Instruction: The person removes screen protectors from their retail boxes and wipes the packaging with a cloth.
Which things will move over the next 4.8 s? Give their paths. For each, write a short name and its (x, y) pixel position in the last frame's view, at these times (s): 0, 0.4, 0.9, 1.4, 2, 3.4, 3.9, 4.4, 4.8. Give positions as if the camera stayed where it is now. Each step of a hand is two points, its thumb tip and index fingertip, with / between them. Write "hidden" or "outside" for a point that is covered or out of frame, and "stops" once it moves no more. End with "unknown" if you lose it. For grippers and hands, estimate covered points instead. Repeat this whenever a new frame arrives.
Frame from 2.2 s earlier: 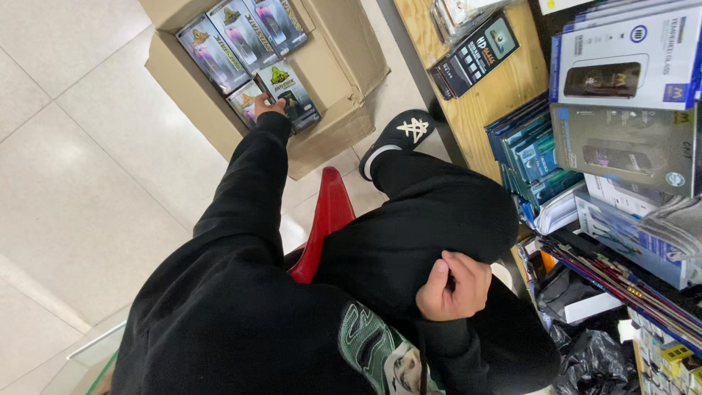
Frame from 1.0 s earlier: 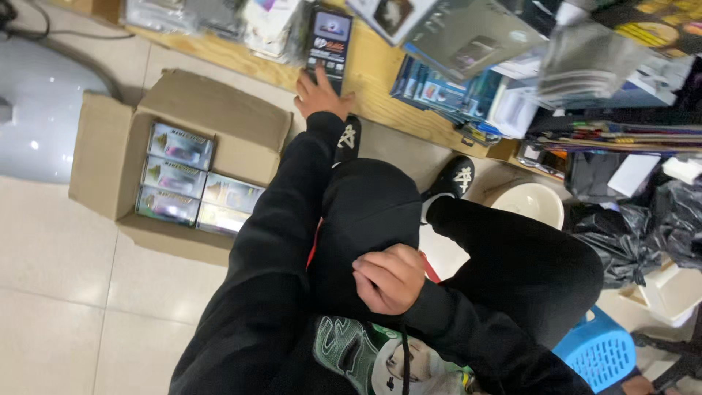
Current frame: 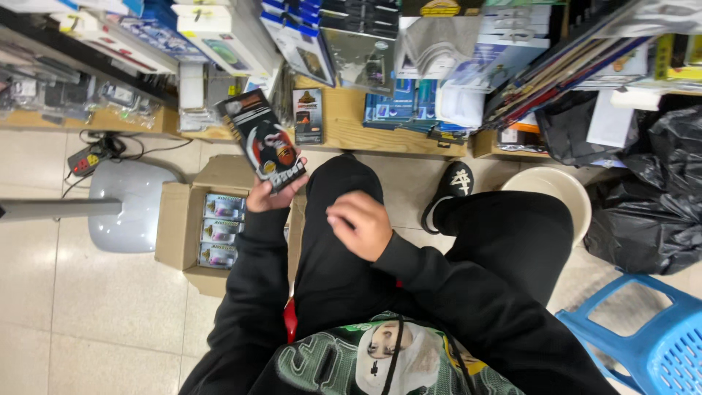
black HD Glass retail box with gorilla print: (263, 139) (347, 170) (364, 120) (360, 120) (414, 179) (406, 282) (379, 312) (364, 379) outside
gray cleaning cloth: (437, 46) (437, 46) (437, 46) (465, 77) (429, 121) (412, 258) (388, 290) (433, 287) outside
left hand: (269, 185)/(274, 149) (304, 189)/(376, 144) (322, 119)/(375, 100) (325, 115)/(383, 102) (403, 120)/(436, 126) (378, 221)/(402, 215) (336, 220)/(410, 216) (356, 287)/(358, 216) outside/(415, 328)
right hand: (330, 213)/(328, 213) (408, 148)/(401, 134) (455, 74)/(439, 80) (489, 65)/(494, 57) (411, 138)/(403, 113) (372, 310)/(386, 260) (369, 316)/(356, 306) (448, 287)/(447, 270) outside

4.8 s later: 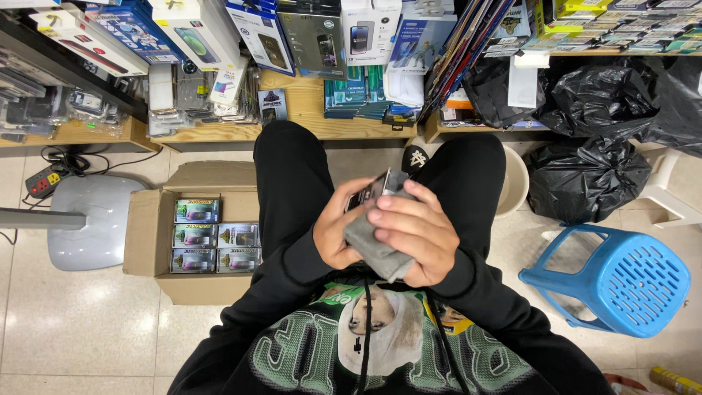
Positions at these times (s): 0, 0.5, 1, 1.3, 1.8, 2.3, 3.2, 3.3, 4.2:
black HD Glass retail box with gorilla print: (373, 197) (383, 217) (376, 210) (392, 212) (364, 209) (327, 173) (338, 187) (329, 180) (370, 197)
gray cleaning cloth: (382, 241) (426, 170) (391, 229) (424, 176) (396, 158) (366, 207) (359, 197) (359, 209) (396, 162)
left hand: (364, 257)/(378, 197) (369, 265)/(381, 210) (370, 259)/(384, 206) (363, 259)/(379, 204) (329, 191)/(334, 151) (286, 160)/(297, 134) (297, 155)/(334, 153) (287, 151)/(328, 148) (346, 171)/(362, 144)
right hand: (393, 255)/(373, 233) (422, 184)/(419, 161) (404, 242)/(389, 225) (436, 188)/(419, 172) (402, 191)/(408, 160) (353, 236)/(373, 198) (371, 218)/(358, 196) (369, 227)/(356, 207) (397, 171)/(400, 150)

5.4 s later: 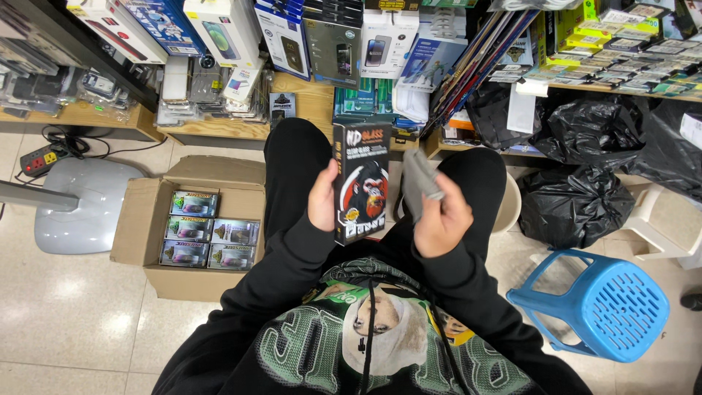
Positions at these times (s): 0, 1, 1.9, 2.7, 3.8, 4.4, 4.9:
black HD Glass retail box with gorilla print: (363, 181) (330, 171) (331, 175) (323, 159) (333, 156) (326, 154) (357, 140)
gray cleaning cloth: (418, 182) (370, 233) (340, 242) (332, 221) (379, 178) (392, 168) (389, 195)
left hand: (332, 161)/(361, 154) (311, 143)/(333, 135) (310, 143)/(310, 131) (306, 130)/(305, 119) (300, 136)/(328, 136) (287, 138)/(320, 127) (343, 142)/(336, 117)
right hand: (428, 191)/(435, 175) (378, 225)/(370, 220) (354, 245)/(338, 241) (346, 232)/(330, 224) (382, 192)/(374, 181) (394, 170)/(396, 156) (390, 193)/(399, 190)

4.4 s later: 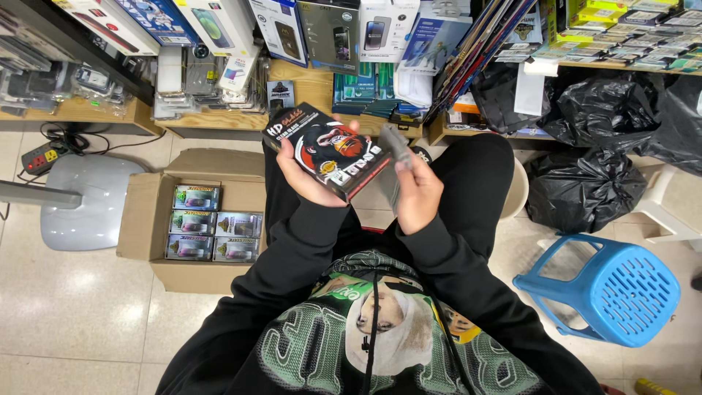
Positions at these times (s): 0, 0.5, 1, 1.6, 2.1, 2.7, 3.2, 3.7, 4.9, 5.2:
black HD Glass retail box with gorilla print: (326, 150) (358, 133) (343, 149) (374, 192) (339, 160) (376, 218) (387, 205) (348, 166) (355, 179) (352, 163)
gray cleaning cloth: (395, 162) (392, 190) (354, 208) (396, 148) (356, 222) (396, 186) (431, 195) (431, 159) (386, 12) (394, 9)
left hand: (284, 135)/(319, 122) (343, 137)/(336, 109) (312, 137)/(354, 126) (359, 192)/(368, 144) (302, 137)/(352, 124) (366, 193)/(385, 169) (384, 231)/(397, 182) (320, 158)/(347, 131) (329, 156)/(371, 160) (327, 136)/(367, 136)
right hand: (397, 165)/(399, 150) (394, 190)/(402, 187) (345, 235)/(330, 225) (389, 168)/(380, 143) (349, 244)/(331, 237) (393, 201)/(376, 185) (437, 202)/(409, 186) (442, 139)/(431, 145) (412, 5)/(402, 7) (420, 53)/(410, 64)

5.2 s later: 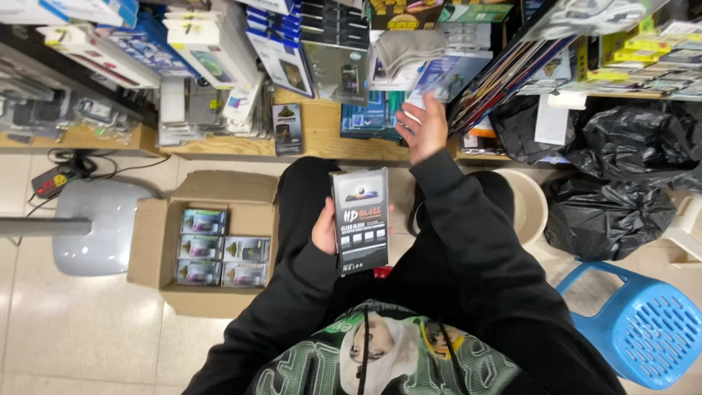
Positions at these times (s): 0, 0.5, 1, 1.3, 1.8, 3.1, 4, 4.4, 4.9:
black HD Glass retail box with gorilla print: (361, 222) (402, 181) (373, 178) (385, 187) (372, 182) (382, 180) (366, 175) (361, 147) (326, 147)
left hand: (334, 195)/(377, 190) (393, 178)/(386, 147) (386, 199)/(365, 145) (388, 207)/(387, 159) (385, 199)/(398, 164) (395, 200)/(372, 150) (393, 187)/(391, 141) (396, 177)/(393, 173) (348, 188)/(386, 144)
right hand: (434, 92)/(423, 98) (411, 179)/(417, 173) (399, 196)/(399, 173) (399, 194)/(402, 171) (406, 197)/(406, 164) (416, 190)/(402, 197) (404, 183)/(408, 168) (413, 160)/(388, 156) (405, 158)/(400, 159)

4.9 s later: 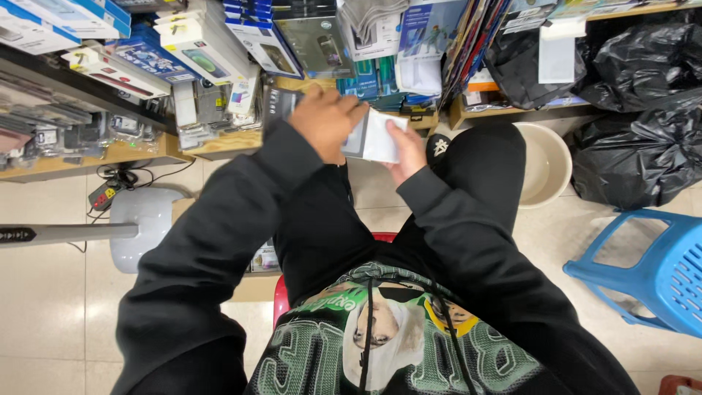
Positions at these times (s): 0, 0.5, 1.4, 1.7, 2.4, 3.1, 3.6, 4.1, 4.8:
black HD Glass retail box with gorilla print: (305, 118) (238, 138) (293, 118) (314, 117) (309, 107) (309, 107) (309, 107) hidden hidden
stack of white-sleeved screen protectors: (371, 136) (395, 119) (405, 119) (391, 115) (376, 115) (330, 98) (275, 117) (312, 115) (314, 105)
single white-sleeved screen protector: hidden hidden hidden hidden hidden (346, 100) (419, 98) (422, 119) (419, 130)
left hand: (335, 158)/(363, 109) (258, 168)/(237, 120) (310, 116)/(291, 116) (328, 106)/(302, 105) (322, 90)/(335, 91) (339, 116)/(333, 101) (282, 124)/(279, 125) (317, 123)/(308, 127) (332, 130)/(302, 114)
right hand: (386, 120)/(385, 124) (419, 113)/(419, 110) (436, 119)/(435, 119) (418, 115)/(418, 119) (404, 102)/(402, 105) (359, 107)/(366, 107) (431, 102)/(435, 104) (435, 120)/(439, 125) (436, 131)/(440, 133)

